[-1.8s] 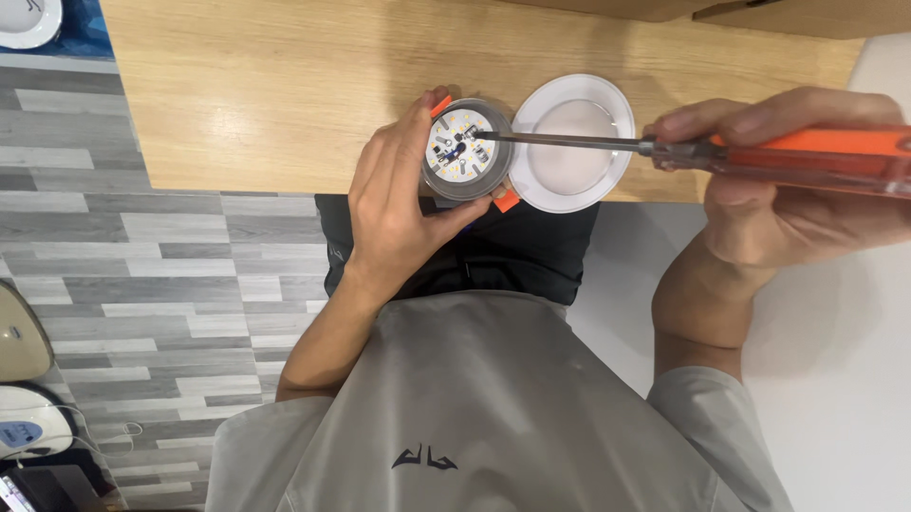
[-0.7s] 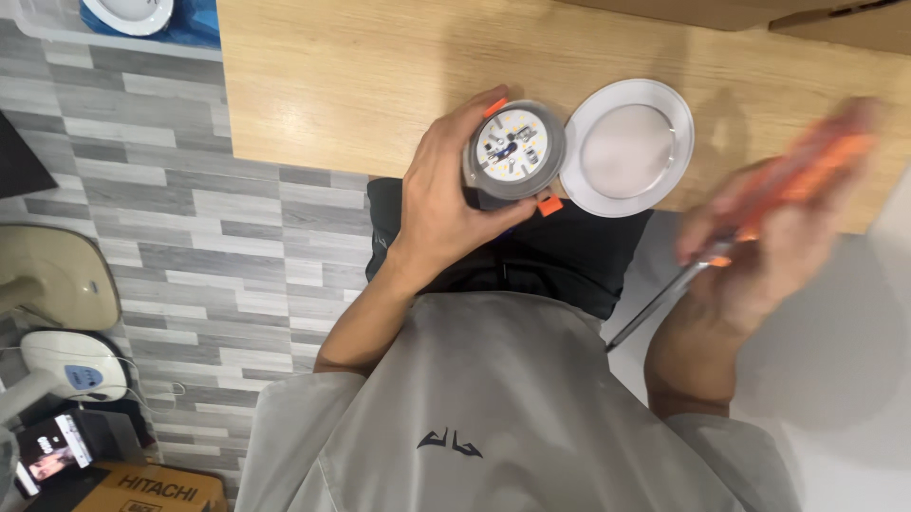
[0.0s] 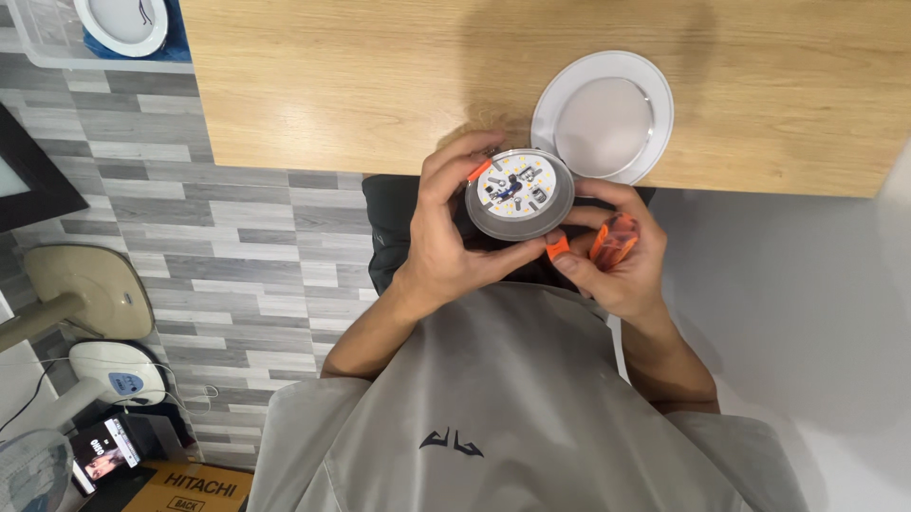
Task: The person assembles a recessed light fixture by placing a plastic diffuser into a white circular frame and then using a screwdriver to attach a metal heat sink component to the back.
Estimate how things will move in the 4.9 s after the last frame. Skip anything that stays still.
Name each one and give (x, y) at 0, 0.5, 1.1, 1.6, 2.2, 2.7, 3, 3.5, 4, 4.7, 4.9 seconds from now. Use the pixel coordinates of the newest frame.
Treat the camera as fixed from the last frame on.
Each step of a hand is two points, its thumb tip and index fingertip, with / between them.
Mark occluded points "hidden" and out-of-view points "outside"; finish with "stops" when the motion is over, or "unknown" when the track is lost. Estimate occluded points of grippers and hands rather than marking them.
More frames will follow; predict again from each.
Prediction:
round metal heat sink with LED board and orange clips: (520, 193) (543, 202) (536, 212) (536, 213) (538, 218) (535, 209) (533, 215) (529, 219) (530, 209) (523, 231) (528, 222)
orange-handled screwdriver: (608, 253) (613, 244) (624, 247) (629, 238) (621, 240) (626, 231) (625, 233) (617, 234) (621, 233) (622, 242) (626, 241)
left hand: (551, 239)/(481, 163) (515, 220)/(491, 194) (486, 192)/(478, 183) (453, 179)/(471, 165) (452, 180)/(475, 168) (493, 200)/(476, 201) (464, 188)/(470, 212) (445, 171)/(453, 183) (477, 200)/(486, 190) (439, 184)/(454, 207) (442, 192)/(455, 209)
right hand: (558, 254)/(577, 192) (586, 232)/(591, 191) (588, 238)/(582, 198) (604, 230)/(589, 201) (611, 233)/(597, 221) (589, 218)/(586, 217) (595, 223)/(590, 226) (599, 223)/(595, 231) (586, 214)/(591, 222) (600, 237)/(592, 247) (603, 226)/(602, 228)

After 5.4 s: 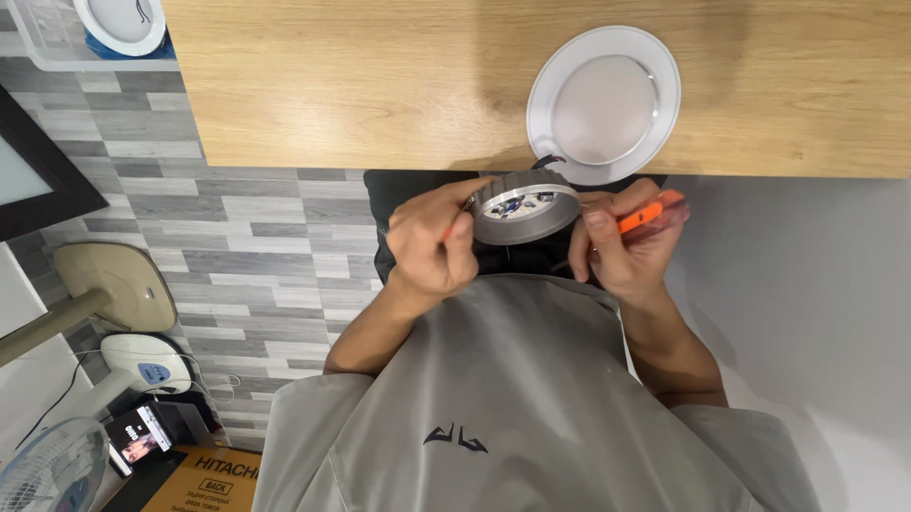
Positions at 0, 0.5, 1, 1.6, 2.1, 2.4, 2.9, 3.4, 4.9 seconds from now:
round metal heat sink with LED board and orange clips: (522, 208) (521, 210) (531, 241) (509, 238) (526, 235) (531, 241) (555, 260) (580, 272) (560, 347)
orange-handled screwdriver: (628, 228) (629, 231) (611, 293) (778, 346) (784, 344) (769, 342) (725, 389) (825, 419) outside
left hand: (470, 215)/(474, 217) (443, 200)/(465, 194) (532, 299)/(530, 183) (550, 256)/(520, 197) (565, 249)/(542, 193) (571, 251)/(552, 199) (584, 281)/(588, 228) (619, 264)/(612, 236) (594, 364)/(593, 327)
right hand: (591, 211)/(592, 218) (605, 215)/(598, 217) (575, 265)/(592, 252) (902, 420)/(877, 401) (826, 442)/(877, 397) outside/(845, 411) (809, 498)/(855, 473) outside/(888, 506) outside

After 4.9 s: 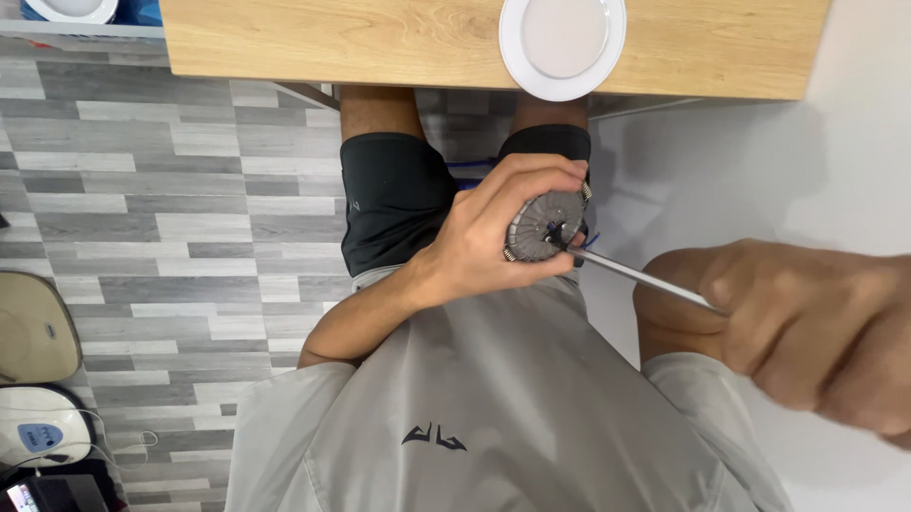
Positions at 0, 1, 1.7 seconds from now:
round metal heat sink with LED board and orange clips: (547, 226) (576, 227) outside
orange-handled screwdriver: (754, 323) (815, 384) outside
left hand: (578, 247)/(579, 186) (589, 255)/(611, 191) unknown
right hand: (871, 418)/(865, 369) outside/(850, 406) outside

